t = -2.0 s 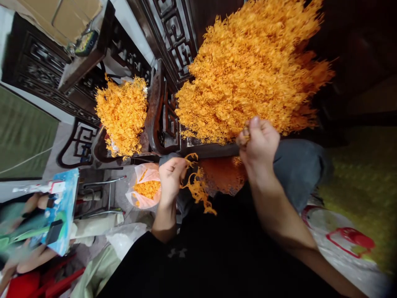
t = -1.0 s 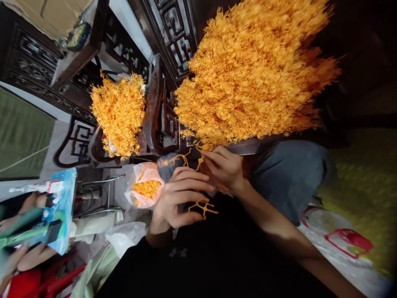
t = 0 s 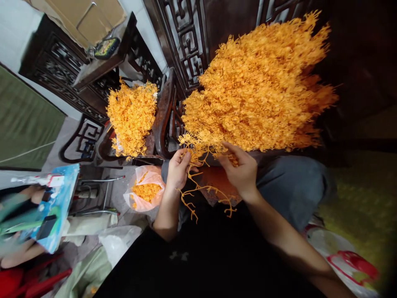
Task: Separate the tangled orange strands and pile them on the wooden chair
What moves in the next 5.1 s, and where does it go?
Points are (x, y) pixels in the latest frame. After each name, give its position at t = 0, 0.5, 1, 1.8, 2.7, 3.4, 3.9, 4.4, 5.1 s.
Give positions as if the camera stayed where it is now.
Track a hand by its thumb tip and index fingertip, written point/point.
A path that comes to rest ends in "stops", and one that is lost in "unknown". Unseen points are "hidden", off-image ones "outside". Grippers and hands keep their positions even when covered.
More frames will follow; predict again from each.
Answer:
orange branched plastic strand: (197, 170) (197, 170) (191, 165) (175, 149) (192, 146) (196, 155) (194, 155) (196, 152) (190, 166)
left hand: (191, 153)/(190, 152) (193, 156)/(194, 160) (180, 151)/(181, 156) (164, 146)/(167, 150) (186, 146)/(188, 152) (179, 144)/(183, 147) (181, 144)/(182, 153) (189, 144)/(189, 155) (178, 147)/(173, 160)
right hand: (218, 156)/(220, 144) (191, 146)/(194, 146) (205, 132)/(202, 140) (235, 116)/(228, 126) (181, 149)/(189, 137) (210, 134)/(204, 131) (194, 153)/(198, 144) (191, 148)/(194, 151) (232, 124)/(225, 127)

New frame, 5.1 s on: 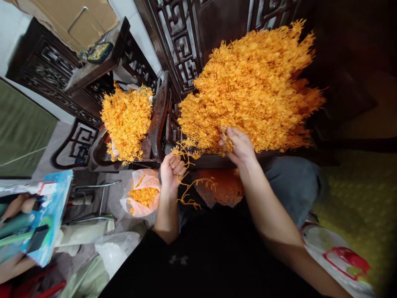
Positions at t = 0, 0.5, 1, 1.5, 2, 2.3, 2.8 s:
orange branched plastic strand: (188, 170) (192, 160) (190, 182) (188, 174) (190, 172) (188, 185) (180, 187)
left hand: (175, 151)/(170, 164) (180, 148)/(175, 161) (178, 158)/(172, 167) (174, 152)/(169, 165) (185, 152)/(180, 163) (180, 162)/(174, 170) (173, 168)/(169, 176)
right hand: (228, 128)/(222, 129) (193, 149)/(194, 136) (214, 121)/(213, 127) (190, 140)/(188, 130) (190, 157)/(183, 151) (210, 127)/(207, 131) (178, 164)/(180, 164)

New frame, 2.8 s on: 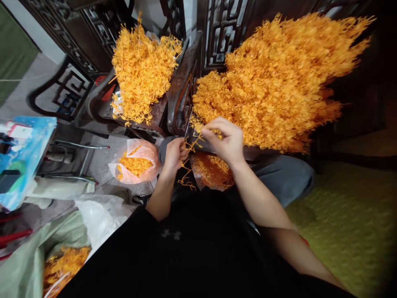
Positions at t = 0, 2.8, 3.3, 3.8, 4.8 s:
orange branched plastic strand: (189, 157) (245, 167) (224, 171) hidden hidden
left hand: (185, 138)/(177, 146) (230, 170)/(228, 172) (250, 165)/(247, 167) (239, 149)/(232, 156) (103, 30)/(110, 19)
right hand: (203, 130)/(201, 132) (237, 79)/(238, 67) (258, 51)/(252, 47) (234, 59)/(224, 57) (144, 90)/(140, 80)

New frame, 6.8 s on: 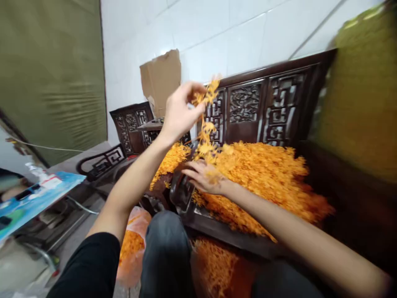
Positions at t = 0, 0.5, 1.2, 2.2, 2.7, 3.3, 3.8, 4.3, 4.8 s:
orange branched plastic strand with florets: (208, 128) (231, 188) (228, 186) (226, 197) (215, 204) (218, 204) (214, 199) (213, 195) (222, 197)
left hand: (208, 104)/(207, 95) (227, 172)/(223, 165) (220, 180)/(219, 167) (227, 175)/(227, 176) (216, 175)/(216, 183) (222, 180)/(220, 187) (210, 170)/(210, 178) (206, 168)/(206, 175) (235, 188)/(230, 194)
right hand: (190, 180)/(182, 170) (252, 168)/(250, 157) (229, 175)/(235, 168) (224, 170)/(232, 177) unknown

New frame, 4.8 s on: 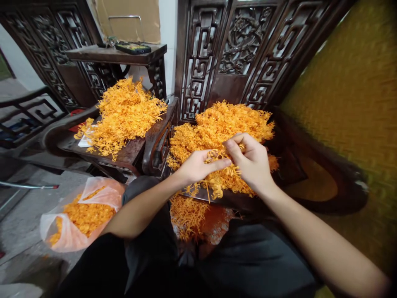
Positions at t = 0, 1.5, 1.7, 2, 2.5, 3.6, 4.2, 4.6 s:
orange branched plastic strand with florets: (212, 170) (198, 162) (203, 162) (204, 169) (198, 165) hidden (197, 157) (198, 158)
left hand: (234, 160)/(220, 165) (212, 142)/(204, 154) (215, 154)/(206, 159) (214, 155)/(206, 162) (214, 149)/(211, 147) unknown
right hand: (226, 139)/(230, 148) (244, 129)/(241, 130) (215, 149)/(213, 137) (241, 122)/(236, 135) (218, 143)/(214, 137) unknown

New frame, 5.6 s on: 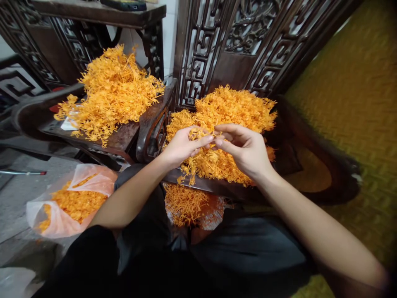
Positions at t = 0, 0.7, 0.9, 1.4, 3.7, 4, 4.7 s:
orange branched plastic strand with florets: (200, 149) (202, 143) (200, 141) (204, 122) (254, 159) (253, 153) (200, 145)
left hand: (219, 135)/(210, 137) (214, 123)/(209, 133) (211, 120)/(209, 129) (184, 95)/(188, 110) (187, 114)/(186, 115) (190, 104)/(193, 91) (230, 139)/(222, 138)
right hand: (215, 141)/(216, 129) (220, 121)/(227, 120) (220, 120)/(228, 119) (237, 108)/(249, 110) (276, 118)/(277, 133) (269, 111)/(271, 128) (214, 140)/(213, 131)

